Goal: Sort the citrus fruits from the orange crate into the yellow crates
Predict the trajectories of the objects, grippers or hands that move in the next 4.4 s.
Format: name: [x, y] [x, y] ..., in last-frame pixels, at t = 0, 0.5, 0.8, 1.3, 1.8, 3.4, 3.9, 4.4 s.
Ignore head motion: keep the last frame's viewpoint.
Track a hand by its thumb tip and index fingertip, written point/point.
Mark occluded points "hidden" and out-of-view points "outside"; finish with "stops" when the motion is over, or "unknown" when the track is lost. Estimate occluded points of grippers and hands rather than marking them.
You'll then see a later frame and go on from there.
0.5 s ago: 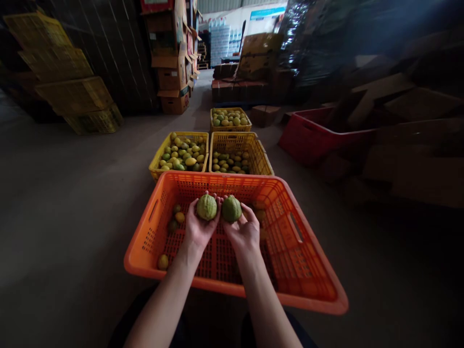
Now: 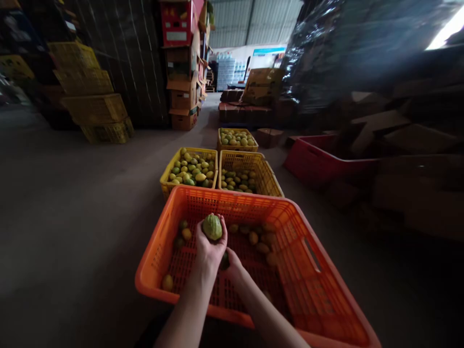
pale green wrinkled citrus: [212, 227] [198, 222] [208, 225] [238, 251] [279, 177] hidden hidden hidden
oblong green citrus: hidden hidden hidden hidden hidden hidden [251, 238] [267, 241]
left hand: [206, 220]/[209, 215] [192, 216]/[195, 210] [203, 218]/[205, 213] [232, 234]/[239, 233] [261, 171]/[264, 175] [218, 276]/[213, 270] [210, 266]/[206, 261] [189, 236]/[189, 227]

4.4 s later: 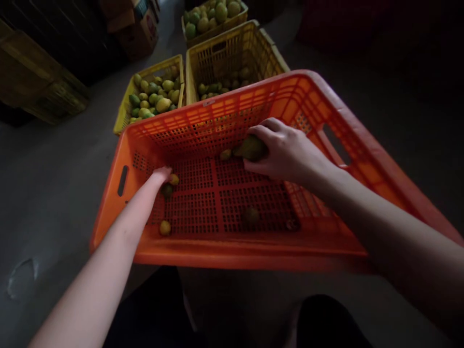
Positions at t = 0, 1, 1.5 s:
oblong green citrus: [252, 148] [258, 128] [180, 55]
yellow lemon: [173, 180] [177, 139] [134, 144]
left hand: [173, 181]/[172, 172] [164, 133]/[183, 137] [113, 132]/[129, 131]
right hand: [246, 160]/[246, 137] [251, 134]/[261, 114] outside/[186, 0]

